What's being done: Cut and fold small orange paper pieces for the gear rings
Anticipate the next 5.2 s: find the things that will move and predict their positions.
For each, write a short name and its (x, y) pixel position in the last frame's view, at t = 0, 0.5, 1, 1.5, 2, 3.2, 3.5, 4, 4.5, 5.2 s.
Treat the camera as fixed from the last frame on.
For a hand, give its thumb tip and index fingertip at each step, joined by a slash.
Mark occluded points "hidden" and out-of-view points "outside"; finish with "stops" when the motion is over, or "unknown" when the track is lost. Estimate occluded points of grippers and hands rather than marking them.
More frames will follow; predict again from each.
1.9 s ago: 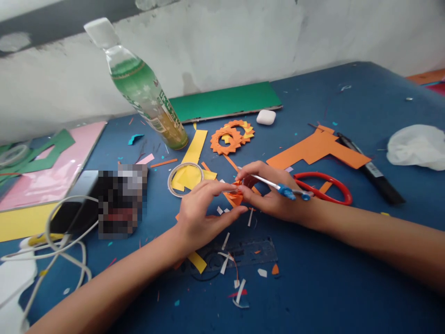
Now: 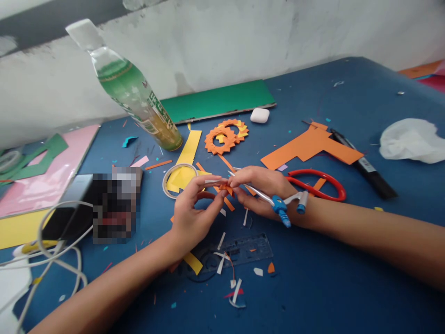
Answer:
small folded orange paper piece: (226, 187) (227, 189) (231, 191) (230, 194) (231, 195) (231, 186) (227, 185) (224, 183) (230, 190) (227, 187)
blue and silver drawing compass: (274, 200) (277, 201) (278, 190) (277, 181) (273, 181) (275, 170) (308, 169) (267, 189) (260, 209) (261, 208)
left hand: (225, 193)/(222, 180) (226, 195)/(224, 182) (227, 192)/(218, 181) (226, 193)/(219, 186) (229, 192)/(220, 185) (231, 195)/(225, 180) (225, 187)/(218, 171) (220, 188)/(208, 165) (223, 194)/(220, 172) (224, 194)/(216, 173)
right hand: (238, 188)/(231, 188) (238, 191)/(232, 192) (238, 190)/(238, 183) (234, 189)/(239, 178) (233, 197)/(235, 180) (242, 172)/(239, 171) (251, 153)/(257, 171) (248, 178)/(253, 178) (249, 183)/(251, 181) (247, 175)/(255, 180)

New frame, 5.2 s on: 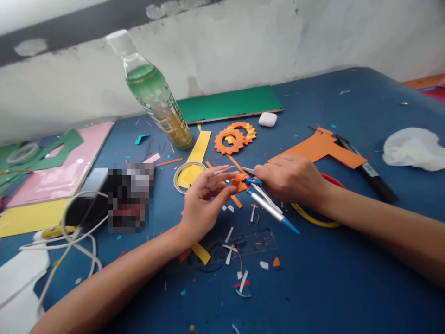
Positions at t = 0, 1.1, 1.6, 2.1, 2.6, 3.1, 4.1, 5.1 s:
small folded orange paper piece: (238, 183) (240, 185) (232, 188) (223, 186) (218, 183) (223, 177) (238, 197) (237, 198)
blue and silver drawing compass: (268, 204) (267, 214) (255, 209) (266, 200) (243, 205) (244, 209) stops
left hand: (235, 189)/(229, 169) (240, 196)/(231, 169) (235, 198)/(238, 173) (229, 193)/(228, 172) (224, 183)/(218, 164) (222, 172)/(217, 159) (243, 207)/(239, 176) (244, 206)/(245, 176)
right hand: (257, 173)/(264, 178) (257, 178)/(263, 183) (249, 178)/(253, 188) (249, 179)/(254, 187) (240, 181)/(250, 178) (249, 182)/(243, 180) (238, 193)/(244, 184) (242, 195)/(243, 187)

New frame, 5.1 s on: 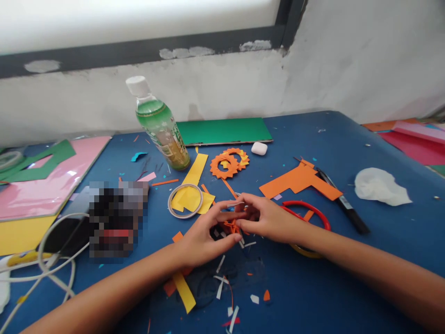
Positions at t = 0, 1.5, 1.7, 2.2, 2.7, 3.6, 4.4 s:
small folded orange paper piece: (232, 226) (228, 226) (228, 225) (231, 227) (234, 231) (236, 232) (256, 257)
left hand: (239, 235)/(240, 205) (232, 230)/(239, 213) (235, 230)/(240, 209) (236, 233)/(238, 211) (235, 239)/(241, 217) (233, 224)/(232, 206) (238, 246)/(243, 225)
right hand: (237, 223)/(238, 216) (231, 224)/(231, 218) (232, 221)/(231, 215) (234, 228)/(232, 215) (235, 234)/(233, 220) (237, 221)/(243, 224) (251, 245)/(245, 241)

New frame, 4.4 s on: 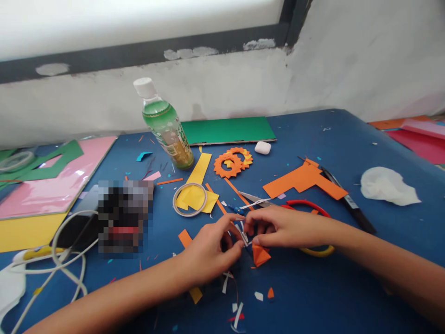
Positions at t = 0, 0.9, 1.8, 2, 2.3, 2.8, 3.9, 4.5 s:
small folded orange paper piece: (260, 254) (249, 243) (240, 232) (241, 234) (243, 235) (243, 236) (238, 226) (238, 225)
left hand: (242, 244)/(247, 223) (249, 242)/(234, 206) (239, 223)/(238, 203) (240, 225)/(240, 206) (241, 226)/(241, 205) (240, 231)/(238, 213) (236, 218)/(233, 203) (235, 218)/(234, 204)
right hand: (255, 243)/(249, 238) (253, 235)/(254, 236) (251, 226)/(248, 223) (252, 228)/(247, 224) (253, 229)/(246, 226) (251, 230)/(248, 229) (256, 224)/(244, 221) (255, 225)/(241, 221)

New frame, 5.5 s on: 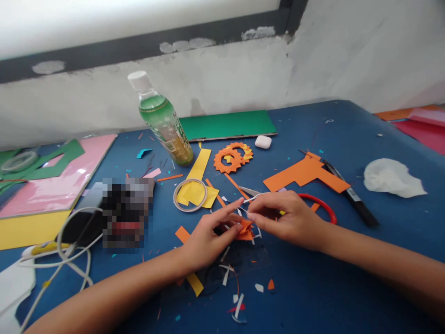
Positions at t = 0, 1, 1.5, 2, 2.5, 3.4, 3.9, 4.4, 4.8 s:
small folded orange paper piece: (244, 230) (230, 249) (230, 249) (230, 249) (230, 249) (230, 249) (230, 249) (230, 249) (234, 241)
small strip of white tape: (247, 200) (239, 213) (238, 220) (237, 217) (221, 200) (227, 199) (238, 223) (246, 190) (245, 189)
left hand: (240, 228)/(244, 201) (236, 219)/(240, 219) (238, 223)/(236, 226) (244, 215)/(239, 227) (217, 190)/(221, 188) (220, 206)/(210, 179) (230, 224)/(234, 210) (240, 267)/(251, 230) (232, 246)/(249, 229)
right hand: (250, 216)/(251, 220) (245, 219)/(240, 210) (244, 222)/(241, 222) (246, 222)/(247, 227) (254, 240)/(243, 239) (257, 237)/(222, 202) (238, 219)/(244, 226) (251, 188)/(255, 196) (250, 188)/(254, 195)

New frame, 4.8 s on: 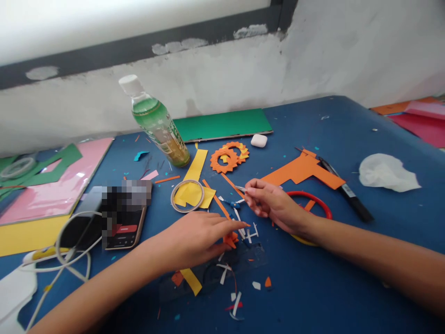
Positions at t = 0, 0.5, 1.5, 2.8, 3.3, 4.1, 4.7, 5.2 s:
small folded orange paper piece: (230, 240) (228, 215) (233, 224) (238, 273) (233, 222) (235, 219) (232, 215) (234, 220)
small strip of white tape: (240, 188) (237, 191) hidden (250, 182) hidden hidden hidden hidden
left hand: (229, 245)/(245, 228) (219, 213)/(231, 201) (227, 219)/(232, 201) (235, 274)/(250, 240) (231, 225)/(225, 193) (231, 221)/(229, 198) (234, 222)/(230, 199) (238, 229)/(233, 202)
right hand: (245, 188)/(249, 195) (237, 209)/(241, 197) (235, 222)/(241, 202) (249, 202)/(252, 188) (239, 232)/(243, 204) (240, 226)/(243, 205) (244, 225)/(245, 207) (243, 228)/(242, 211)

